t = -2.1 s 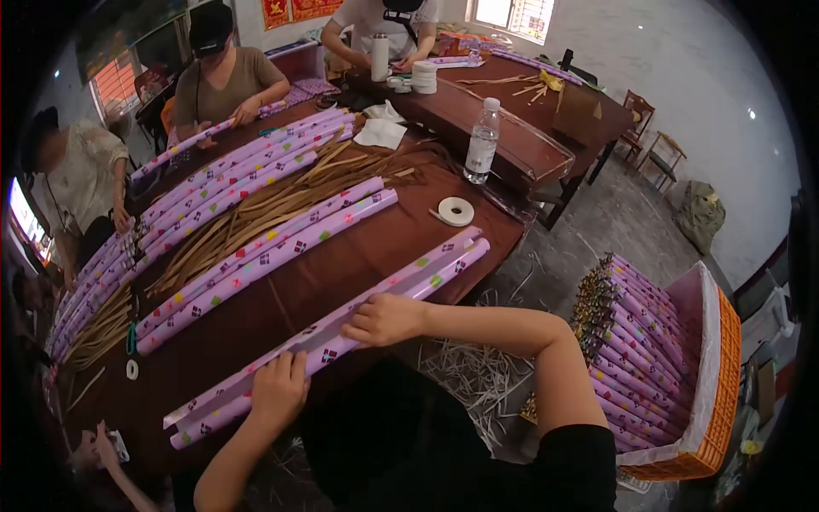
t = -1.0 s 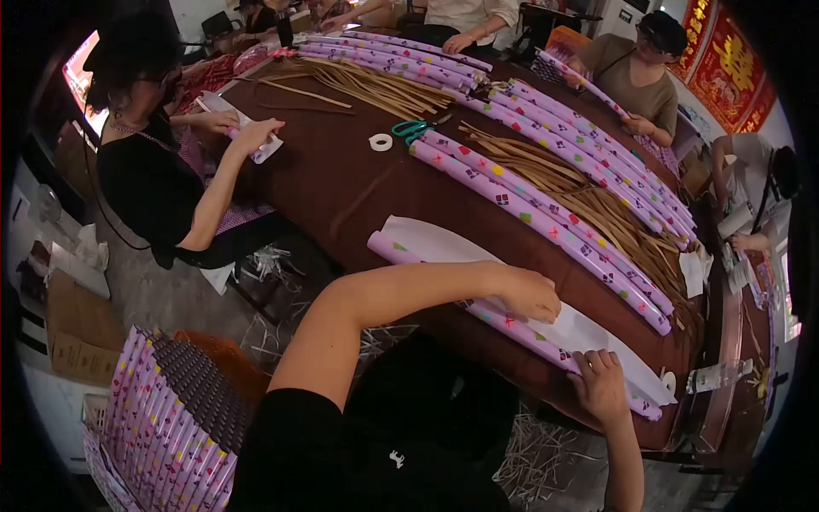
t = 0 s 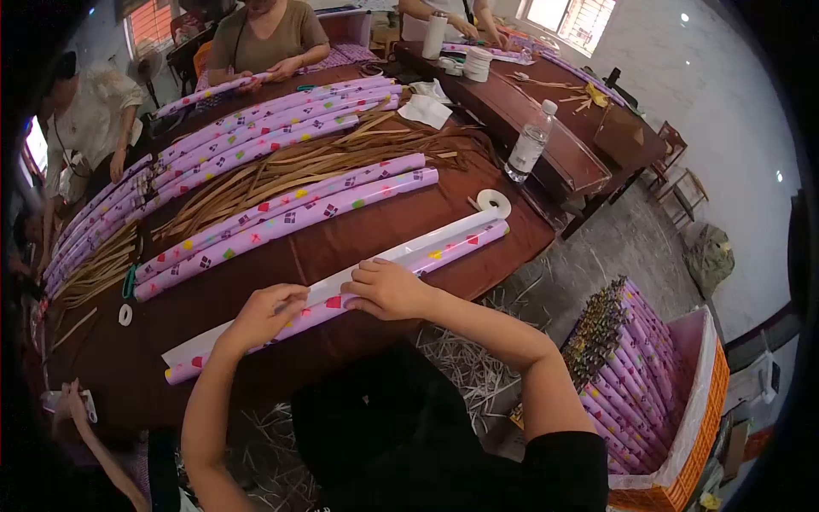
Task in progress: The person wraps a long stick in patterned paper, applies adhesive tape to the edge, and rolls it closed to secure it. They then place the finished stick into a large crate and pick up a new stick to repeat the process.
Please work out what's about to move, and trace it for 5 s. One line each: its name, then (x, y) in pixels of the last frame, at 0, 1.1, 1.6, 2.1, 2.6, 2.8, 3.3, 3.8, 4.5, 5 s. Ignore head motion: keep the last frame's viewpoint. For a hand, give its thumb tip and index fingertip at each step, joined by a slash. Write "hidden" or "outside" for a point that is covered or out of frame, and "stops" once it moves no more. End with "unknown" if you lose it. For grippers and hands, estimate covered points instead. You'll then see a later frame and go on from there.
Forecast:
long stick in purple patterned wrapping paper: (335, 300) (339, 327) (330, 322) (321, 316) (311, 321) (304, 327) (304, 325) (309, 322) (312, 330) (283, 344)
white adhesive tape roll: (493, 204) (493, 204) (493, 204) (493, 204) (493, 204) (475, 209) (414, 231) (317, 268) (215, 341) hidden
left hand: (304, 306)/(307, 296) (312, 355)/(297, 331) (295, 347)/(294, 330) (295, 341)/(293, 324) (313, 348)/(298, 325) (312, 347)/(299, 325) (313, 346)/(300, 319) (313, 344)/(301, 317) (311, 347)/(299, 327) (197, 365)/(191, 361)
right hand: (350, 309)/(351, 292) (382, 330)/(376, 303) (395, 304)/(386, 287) (390, 306)/(380, 283) (385, 313)/(373, 286) (444, 209)/(452, 183) (487, 193)/(498, 189) (354, 234)/(333, 234) (215, 307)/(216, 325) (227, 359)/(230, 354)

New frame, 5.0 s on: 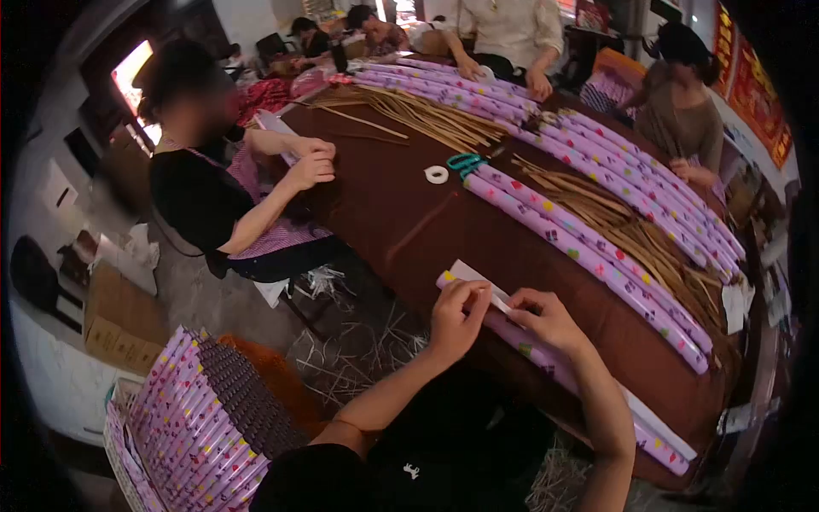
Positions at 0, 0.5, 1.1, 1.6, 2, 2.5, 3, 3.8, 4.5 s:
long stick in purple patterned wrapping paper: (558, 365) (574, 373) (562, 368) (565, 367) (559, 368) (554, 366) (552, 366) (552, 365) (545, 364)
left hand: (486, 293)/(485, 284) (469, 290)/(465, 286) (461, 272)/(457, 261) (455, 273)/(453, 270) (457, 268)/(452, 265) (457, 262)/(451, 260) (458, 263)/(453, 262) (463, 265)/(458, 263) (457, 264)/(450, 257)
right hand: (508, 319)/(511, 317) (499, 327)/(507, 306) (521, 311)/(512, 299) (518, 314)/(509, 308) (513, 320)/(504, 307) (513, 319)/(502, 305) (514, 314)/(510, 301) (513, 313)/(517, 308) (512, 315)/(513, 308)

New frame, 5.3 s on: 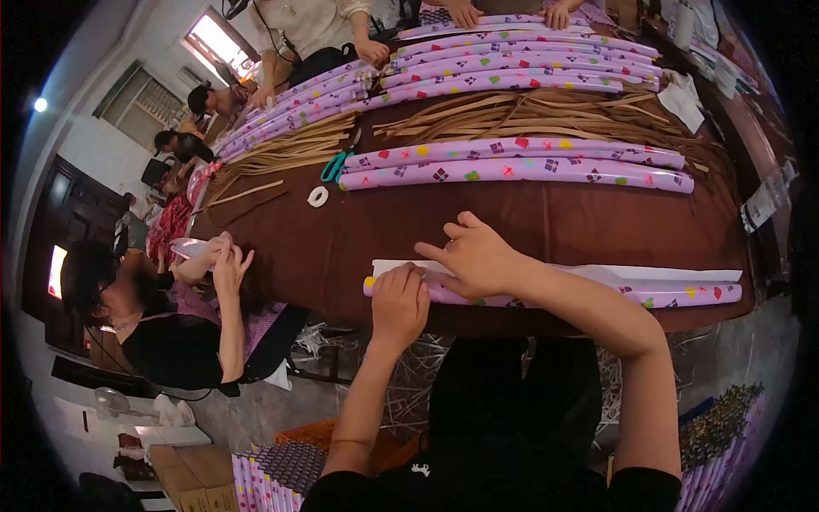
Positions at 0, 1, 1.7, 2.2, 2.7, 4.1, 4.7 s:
long stick in purple patterned wrapping paper: (527, 294) (538, 291) (543, 290) (544, 290) (544, 290) (557, 288) (562, 290)
left hand: (423, 285)/(420, 271) (440, 292)/(433, 273) (438, 292)/(432, 272) (436, 294)/(432, 273) (438, 293)/(432, 272) (554, 298)/(545, 274) (555, 295)/(545, 270)
right hand: (440, 277)/(429, 251) (578, 259)/(584, 247) (579, 271)/(597, 269) (577, 265)/(592, 261) (576, 264)/(590, 261) (578, 263)/(599, 244) (595, 266)/(617, 243)

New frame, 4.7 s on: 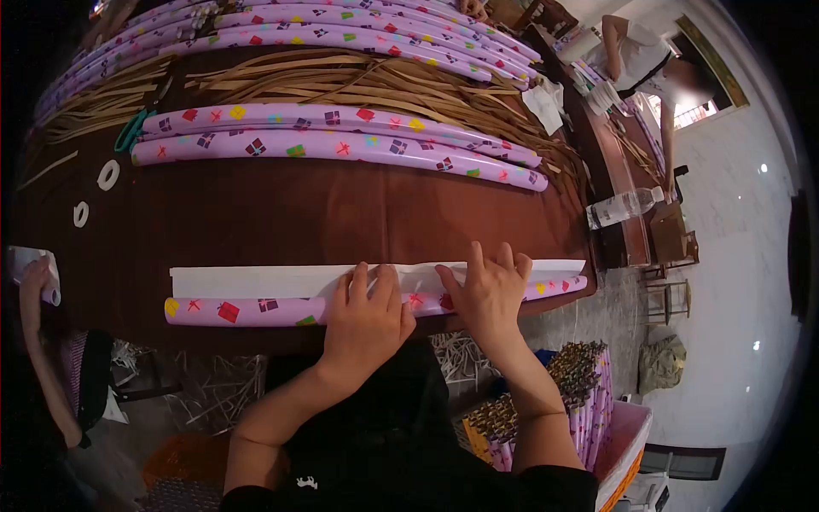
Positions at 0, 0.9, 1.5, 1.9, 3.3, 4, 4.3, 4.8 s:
long stick in purple patterned wrapping paper: (409, 297) (425, 300) (424, 297) (430, 297) (414, 293) (426, 292) (419, 290) (428, 290)
white adhesive tape roll: hidden (463, 302) (473, 295) (471, 295) (470, 275) (566, 274) hidden hidden
left hand: (402, 304)/(389, 275) (407, 302)/(410, 271) (411, 284)/(412, 265) (411, 280)/(414, 271) (431, 275)/(436, 262) stops
right hand: (445, 267)/(475, 246) (447, 293)/(467, 289) (450, 300)/(468, 301) (457, 293)/(476, 298) (455, 269)/(479, 268) (540, 272)/(553, 262) (540, 271)/(562, 265) (533, 261)/(560, 255)

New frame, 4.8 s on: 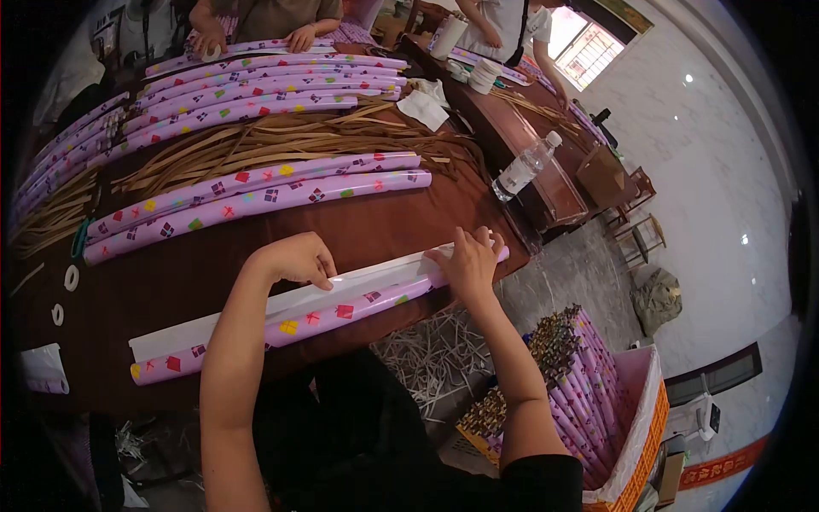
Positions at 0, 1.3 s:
left hand: (326, 291)/(331, 279) (391, 289)/(364, 277)

